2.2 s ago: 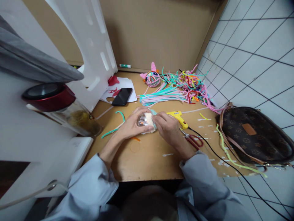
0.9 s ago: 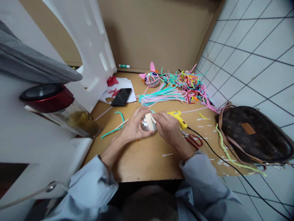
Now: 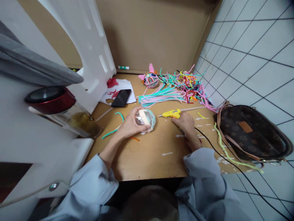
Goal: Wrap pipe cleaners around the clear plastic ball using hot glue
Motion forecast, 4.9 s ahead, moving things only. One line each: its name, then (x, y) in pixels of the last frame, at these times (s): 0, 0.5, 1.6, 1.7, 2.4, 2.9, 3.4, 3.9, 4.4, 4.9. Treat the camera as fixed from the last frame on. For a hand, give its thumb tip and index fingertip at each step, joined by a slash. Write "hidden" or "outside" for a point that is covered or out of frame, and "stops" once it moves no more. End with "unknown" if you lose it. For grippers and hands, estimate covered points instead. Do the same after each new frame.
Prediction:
yellow hot glue gun: (174, 114) (168, 106) (166, 106) (166, 106) (166, 106) (167, 107) (172, 104) (173, 114) (174, 116) (174, 116)
right hand: (173, 118)/(179, 116) (169, 113)/(173, 106) (168, 113)/(171, 108) (168, 113)/(171, 108) (168, 113)/(171, 109) (169, 113)/(171, 109) (171, 112)/(174, 109) (172, 118)/(176, 117) (159, 112)/(154, 111) (151, 115)/(148, 117)

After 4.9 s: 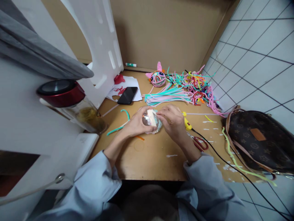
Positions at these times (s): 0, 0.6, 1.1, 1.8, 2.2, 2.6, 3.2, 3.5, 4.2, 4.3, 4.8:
yellow hot glue gun: (186, 120) (186, 120) (186, 120) (186, 120) (186, 120) (186, 120) (186, 120) (186, 120) (186, 120) (186, 120) (180, 116)
left hand: (155, 128)/(153, 110) (155, 128)/(153, 110) (155, 128)/(153, 111) (155, 128)/(152, 111) (156, 126)/(153, 110) (156, 127)/(155, 113) (157, 127)/(155, 115) (158, 132)/(155, 115) (156, 128)/(151, 113) (155, 126)/(150, 112) (154, 122)/(147, 111)
right hand: (158, 115)/(155, 116) (158, 118)/(154, 120) (157, 119)/(154, 121) (158, 119)/(154, 121) (158, 119)/(153, 120) (159, 119)/(154, 121) (159, 119)/(154, 120) (158, 119)/(153, 121) (163, 115)/(157, 114) (171, 110)/(166, 110) (176, 119)/(184, 119)

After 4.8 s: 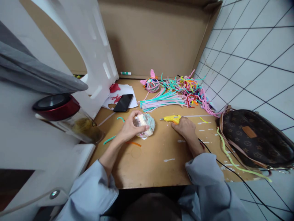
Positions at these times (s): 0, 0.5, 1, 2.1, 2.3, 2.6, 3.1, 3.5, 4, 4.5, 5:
yellow hot glue gun: (174, 119) (171, 109) (166, 111) stops
right hand: (172, 123)/(180, 122) (170, 116)/(175, 111) (167, 117)/(171, 113) stops

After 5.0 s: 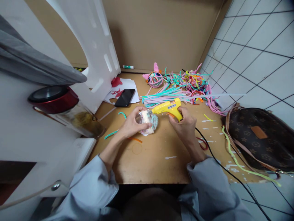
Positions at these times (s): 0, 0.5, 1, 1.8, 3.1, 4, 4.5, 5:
yellow hot glue gun: (170, 107) (170, 107) (171, 107) (171, 108) (182, 122) stops
right hand: (171, 115)/(174, 111) (171, 115)/(175, 111) (171, 115)/(175, 111) (171, 115)/(175, 111) (189, 88)/(185, 87) (189, 92)/(188, 92) (197, 83)/(195, 82) (169, 98)/(171, 100)

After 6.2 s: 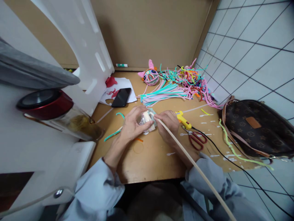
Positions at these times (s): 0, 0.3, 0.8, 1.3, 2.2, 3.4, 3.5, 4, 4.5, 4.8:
long cream pipe cleaner: (188, 157) (184, 158) (185, 158) (187, 158) (180, 160) (188, 158) (190, 158) (183, 158) (176, 160) (176, 161)
right hand: (156, 117)/(153, 119) (155, 118)/(152, 119) (154, 117)/(151, 119) (153, 117)/(151, 119) (154, 117)/(150, 119) (154, 117)/(150, 119) (153, 118)/(150, 119) (151, 122)/(150, 120) stops

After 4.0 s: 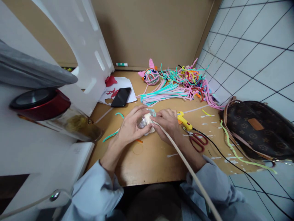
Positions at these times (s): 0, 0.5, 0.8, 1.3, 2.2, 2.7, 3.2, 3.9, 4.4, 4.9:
long cream pipe cleaner: (184, 160) (177, 162) (176, 164) (177, 164) (178, 163) (186, 162) (180, 162) (181, 163) (183, 160) (184, 160)
left hand: (151, 124)/(151, 114) (151, 124)/(151, 112) (151, 124)/(150, 113) (150, 123)/(150, 114) (151, 124)/(150, 116) (153, 127)/(151, 116) (154, 127)/(151, 115) (154, 127)/(151, 116) (157, 136)/(153, 115) (152, 129)/(152, 113)

